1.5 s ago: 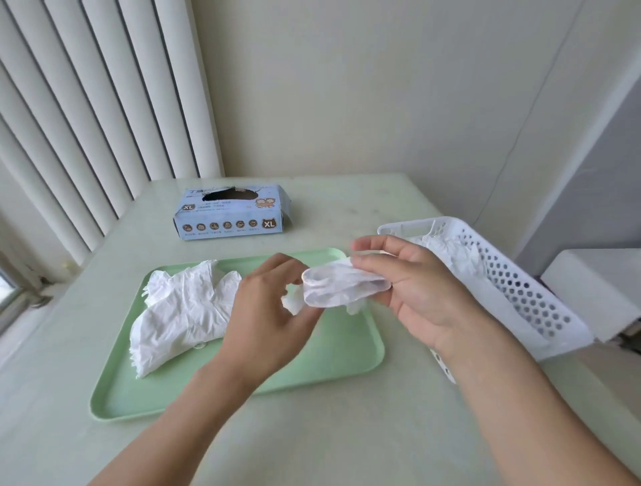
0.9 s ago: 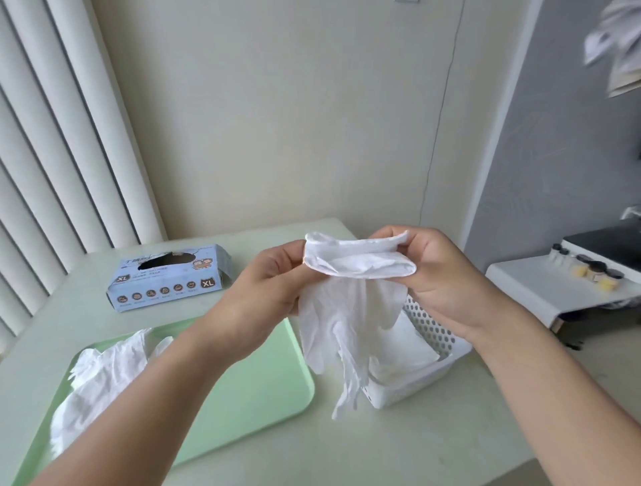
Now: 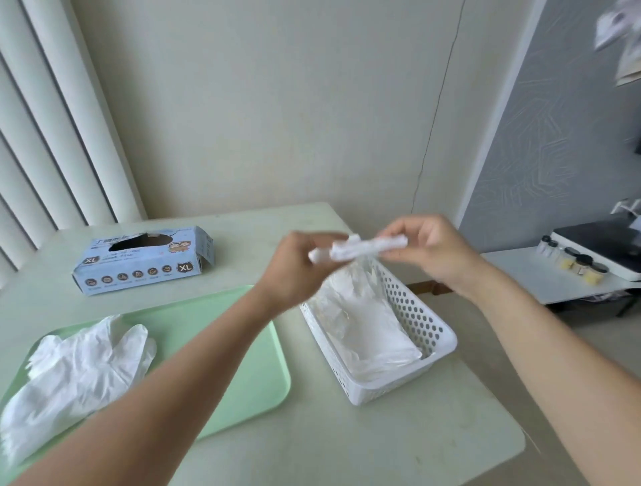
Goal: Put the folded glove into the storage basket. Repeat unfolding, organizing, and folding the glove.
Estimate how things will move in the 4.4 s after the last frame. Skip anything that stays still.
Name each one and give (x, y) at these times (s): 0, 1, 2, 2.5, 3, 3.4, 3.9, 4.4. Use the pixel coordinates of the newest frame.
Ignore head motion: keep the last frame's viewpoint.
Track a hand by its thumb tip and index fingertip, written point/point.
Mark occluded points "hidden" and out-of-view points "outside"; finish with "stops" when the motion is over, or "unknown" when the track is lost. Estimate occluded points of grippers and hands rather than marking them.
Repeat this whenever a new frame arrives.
white disposable glove pair: (353, 263) (350, 317) (358, 297) stops
white disposable glove: hidden hidden (28, 400) (95, 342) (203, 294) (185, 347) (179, 256) (194, 362)
left hand: (350, 257)/(354, 249) (334, 330)/(334, 324) outside/(12, 364) (125, 366)/(113, 340) (197, 306)/(208, 289) (180, 278)/(200, 312) (160, 248)/(179, 241) (190, 426)/(210, 408)
right hand: (383, 257)/(381, 246) (364, 360)/(318, 308) (66, 360)/(60, 366) (136, 308)/(108, 319) (216, 288)/(211, 279) (207, 281)/(206, 266) (215, 242)/(212, 238) (251, 399)/(241, 393)

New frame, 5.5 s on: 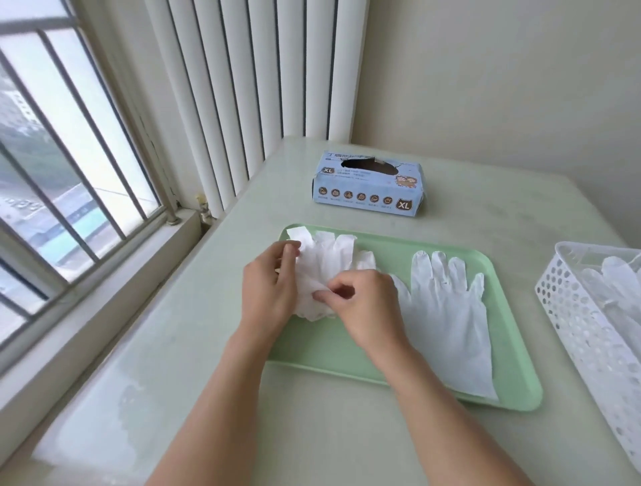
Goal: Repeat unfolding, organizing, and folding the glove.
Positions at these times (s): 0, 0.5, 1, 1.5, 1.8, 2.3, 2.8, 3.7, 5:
white disposable glove: (314, 276) (338, 278) (424, 264) (531, 338) (522, 323) (546, 335) (507, 208) (450, 306) (455, 315)
left hand: (288, 245)/(302, 248) (295, 240)/(304, 238) (468, 317)/(443, 245) (551, 245)/(552, 269) (537, 253)/(513, 277) (580, 232)/(518, 269) (502, 221)/(496, 222) (460, 351)/(443, 350) (454, 380)/(431, 361)
right hand: (313, 295)/(330, 302) (372, 265)/(360, 268) (431, 259)/(411, 248) (573, 291)/(537, 266) (588, 270)/(592, 268) (598, 268)/(587, 246) (531, 232)/(535, 227) (465, 377)/(464, 381) (463, 374)/(503, 385)

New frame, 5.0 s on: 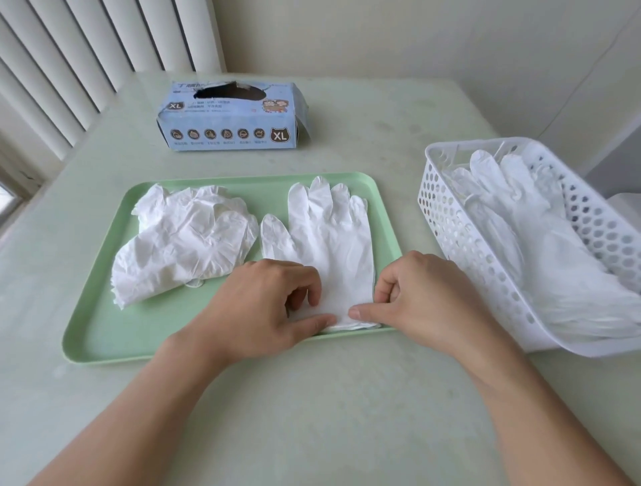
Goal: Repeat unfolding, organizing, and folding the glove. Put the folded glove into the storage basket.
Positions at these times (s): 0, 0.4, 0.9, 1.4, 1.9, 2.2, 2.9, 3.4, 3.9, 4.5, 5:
white disposable glove: (330, 251) (328, 246) (325, 242) (451, 266) (535, 113) (573, 43) (555, 237) (498, 244) (504, 250) (533, 219) (533, 219)
left hand: (334, 321)/(310, 308) (346, 337)/(327, 280) (307, 252)/(315, 251) (515, 85)/(505, 102) outside outside (629, 298)/(604, 265) (528, 291)/(490, 239) (530, 275)/(514, 219) (161, 206)/(139, 172) (180, 244)/(162, 199)
right hand: (346, 311)/(386, 310) (343, 279)/(363, 285) (349, 263)/(339, 221) (568, 164)/(581, 72) outside outside outside/(634, 277) (529, 309)/(488, 176) (545, 316)/(486, 218) (182, 256)/(185, 204) (187, 251)/(176, 239)

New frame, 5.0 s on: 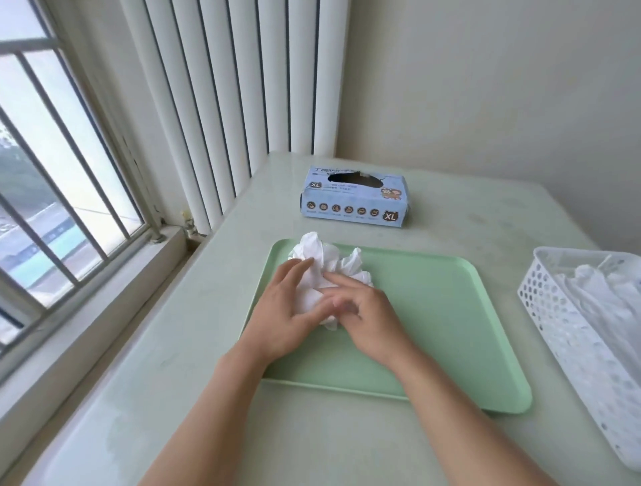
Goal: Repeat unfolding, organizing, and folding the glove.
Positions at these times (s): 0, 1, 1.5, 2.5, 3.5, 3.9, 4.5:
white disposable glove: (320, 281) (357, 296) (429, 280) (505, 288) (496, 319) (516, 190) (484, 330)
left hand: (338, 297)/(313, 256) (334, 298)/(324, 260) (313, 298)/(309, 261) (494, 238)/(498, 244) (481, 229)/(462, 234) (493, 164)/(482, 170) (458, 373)/(442, 369)
right hand: (325, 301)/(316, 289) (377, 289)/(378, 291) (453, 278)/(447, 268) (471, 277)/(471, 210) (510, 232)/(509, 205) (535, 171)/(546, 149) (476, 384)/(468, 376)

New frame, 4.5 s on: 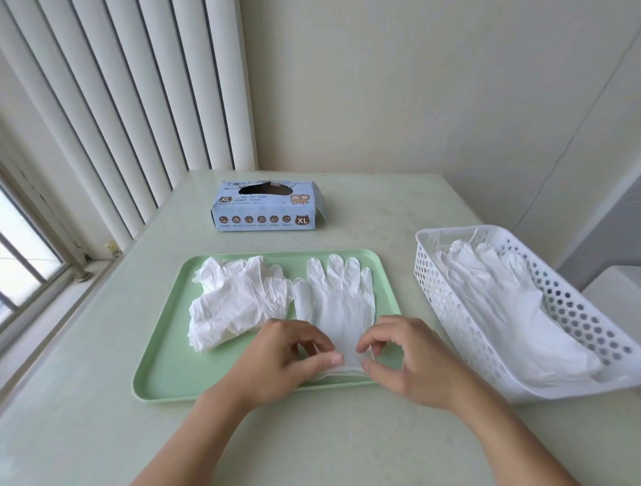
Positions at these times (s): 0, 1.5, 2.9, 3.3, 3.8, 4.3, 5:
white disposable glove: (339, 311) (320, 321) (320, 321) (320, 321) (320, 321) (320, 321) hidden
white disposable glove: hidden (214, 304) (322, 263) (354, 304) (342, 256) (338, 292) (334, 311)
left hand: (343, 354)/(334, 354) (157, 261)/(205, 257) (308, 269)/(324, 247) (331, 276)/(342, 268) (338, 203)/(331, 220) (311, 333)/(323, 328) (322, 359)/(318, 353)
right hand: (363, 361)/(359, 356) (231, 317)/(232, 303) (316, 262)/(323, 254) (369, 241)/(368, 245) (359, 201)/(361, 206) (357, 335)/(342, 335) (352, 362)/(354, 342)

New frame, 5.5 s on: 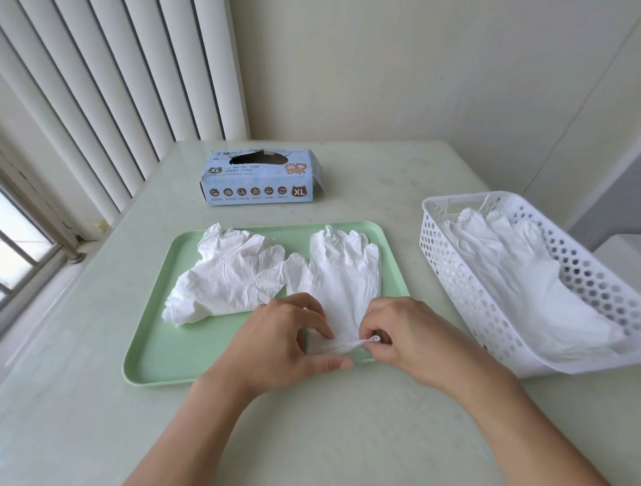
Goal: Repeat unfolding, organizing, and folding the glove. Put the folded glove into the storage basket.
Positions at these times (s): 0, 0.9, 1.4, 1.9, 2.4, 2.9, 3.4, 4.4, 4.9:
white disposable glove: hidden (375, 286) (438, 261) (583, 265) (589, 87) (547, 276) hidden hidden hidden
white disposable glove: (340, 286) (420, 297) (591, 277) outside outside (623, 269) (611, 291) (572, 324) (572, 324)
left hand: (353, 364)/(332, 342) (367, 252)/(363, 255) (456, 193)/(422, 207) (598, 114)/(591, 134) (583, 62)/(545, 102) (535, 308)/(547, 312) (539, 291)/(505, 272) (401, 206)/(390, 180) (209, 279)/(200, 256)
right hand: (365, 340)/(366, 345) (429, 290)/(388, 254) (498, 205)/(470, 207) outside/(622, 121) outside/(629, 67) (602, 311)/(588, 296) (555, 344)/(506, 267) (406, 258)/(390, 207) (208, 295)/(217, 292)

